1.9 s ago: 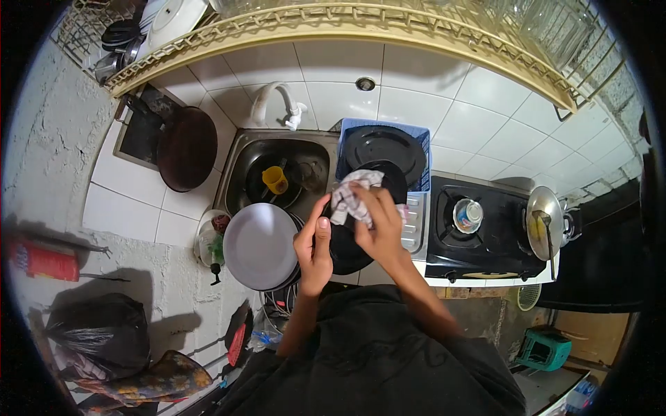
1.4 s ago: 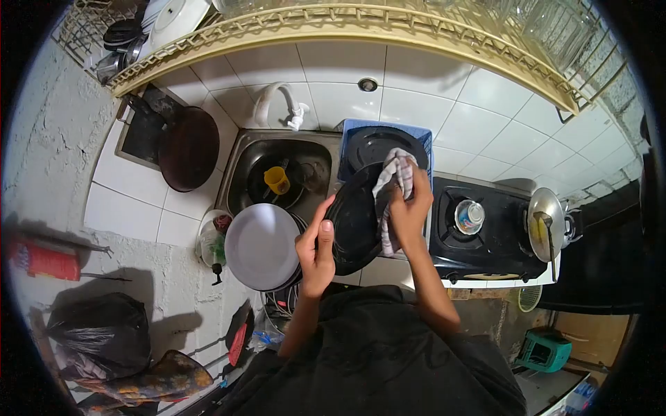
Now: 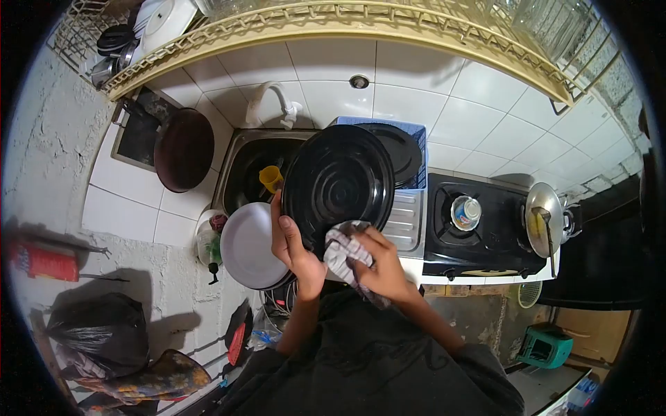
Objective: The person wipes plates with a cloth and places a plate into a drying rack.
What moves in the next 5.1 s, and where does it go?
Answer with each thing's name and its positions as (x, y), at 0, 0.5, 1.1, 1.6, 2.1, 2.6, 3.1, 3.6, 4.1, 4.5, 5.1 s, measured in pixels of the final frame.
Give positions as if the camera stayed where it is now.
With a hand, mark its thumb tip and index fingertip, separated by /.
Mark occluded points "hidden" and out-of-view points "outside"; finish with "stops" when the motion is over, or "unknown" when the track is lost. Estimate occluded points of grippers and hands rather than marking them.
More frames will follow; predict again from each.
black plate: (338, 193) (353, 197) (357, 205) (359, 217) (360, 210) (351, 213) (354, 211) (344, 206) (339, 195) (340, 195) (358, 211)
checkered dish cloth: (348, 253) (336, 246) (331, 218) (359, 181) (333, 197) (371, 170) (351, 193) (383, 200) (350, 248) (335, 255) (342, 216)
left hand: (280, 217)/(276, 190) (293, 218)/(300, 195) (299, 221)/(307, 196) (316, 221)/(317, 200) (321, 216)/(322, 197) (317, 218)/(316, 196) (310, 214)/(310, 192) (297, 213)/(297, 192) (290, 213)/(289, 190) (285, 220)/(282, 195) (302, 227)/(302, 202)
right hand: (357, 260)/(352, 231) (347, 262)/(331, 232) (343, 231)/(328, 207) (367, 181)/(372, 155) (350, 208)/(341, 181) (376, 176)/(380, 151) (359, 205)/(352, 179) (386, 220)/(384, 191) (358, 254)/(350, 227) (343, 264)/(334, 238) (349, 222)/(342, 194)

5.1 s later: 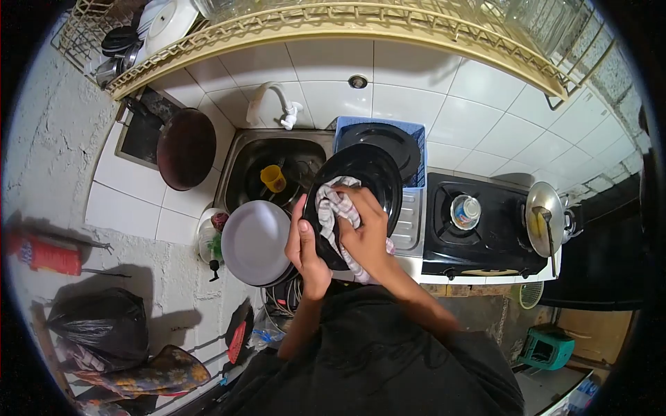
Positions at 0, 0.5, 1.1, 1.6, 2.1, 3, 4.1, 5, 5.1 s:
black plate: (354, 206) (354, 206) (349, 207) (333, 199) (327, 200) (349, 211) (353, 211) (325, 195) (325, 191)
checkered dish cloth: (338, 211) (327, 222) (318, 226) (339, 247) (349, 242) (335, 208) (382, 179) (352, 223) (336, 243)
left hand: (299, 221)/(300, 198) (305, 225)/(308, 199) (300, 227)/(300, 200) (274, 216)/(279, 191) (276, 215)/(280, 191) (297, 218)/(302, 197) (307, 219)/(307, 197) (273, 212)/(280, 190) (274, 207)/(279, 188)
right hand: (346, 218)/(338, 190) (338, 233)/(325, 210) (326, 242)/(313, 216) (354, 260)/(342, 236) (361, 249)/(351, 228) (344, 225)/(334, 195) (390, 192)/(386, 163) (359, 236)/(358, 208) (341, 249)/(337, 227)

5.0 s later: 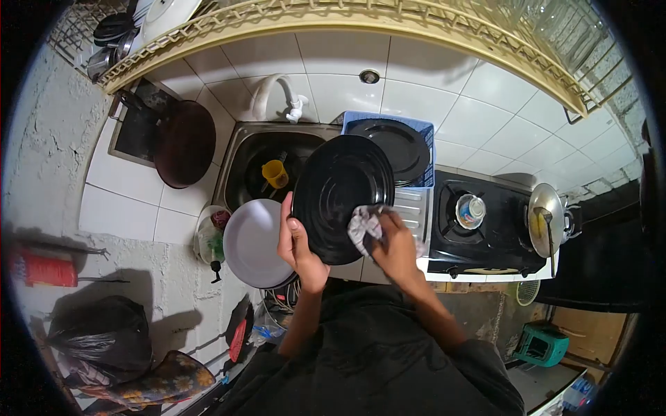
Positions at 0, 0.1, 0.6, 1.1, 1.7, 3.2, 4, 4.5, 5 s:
black plate: (342, 200) (342, 196) (356, 193) (364, 203) (368, 217) (365, 206) (348, 194) (343, 199) (393, 211)
checkered dish cloth: (366, 227) (349, 248) (338, 221) (346, 203) (363, 179) (339, 216) (353, 237) (371, 249) (422, 229)
left hand: (287, 219)/(293, 194) (288, 214)/(291, 191) (312, 209)/(310, 184) (319, 208)/(319, 185) (328, 215)/(325, 195) (317, 222)/(317, 195) (280, 215)/(291, 182) (294, 218)/(294, 192) (403, 258)/(412, 235)
right hand: (372, 240)/(372, 212) (355, 254)/(351, 231) (345, 231)/(338, 205) (358, 217)/(344, 192) (361, 187)/(370, 159) (350, 229)/(340, 201) (373, 254)/(356, 231) (377, 247)/(370, 227) (416, 209)/(421, 186)

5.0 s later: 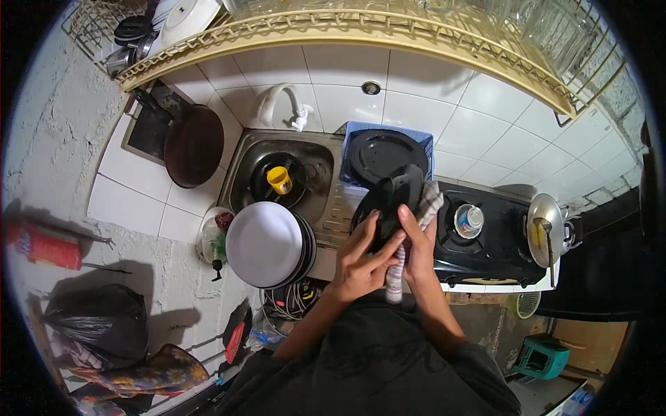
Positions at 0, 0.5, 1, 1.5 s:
black plate: (387, 211) (390, 219) (367, 230) (356, 249)
checkered dish cloth: (414, 229) (438, 264) (440, 235) (368, 223)
left hand: (396, 257)/(404, 233) (316, 219)/(325, 207) (306, 227)/(320, 238) (331, 244)/(329, 259)
right hand: (408, 209)/(414, 189) (451, 221)/(439, 210) (453, 225)/(449, 207) (386, 241)/(368, 216)

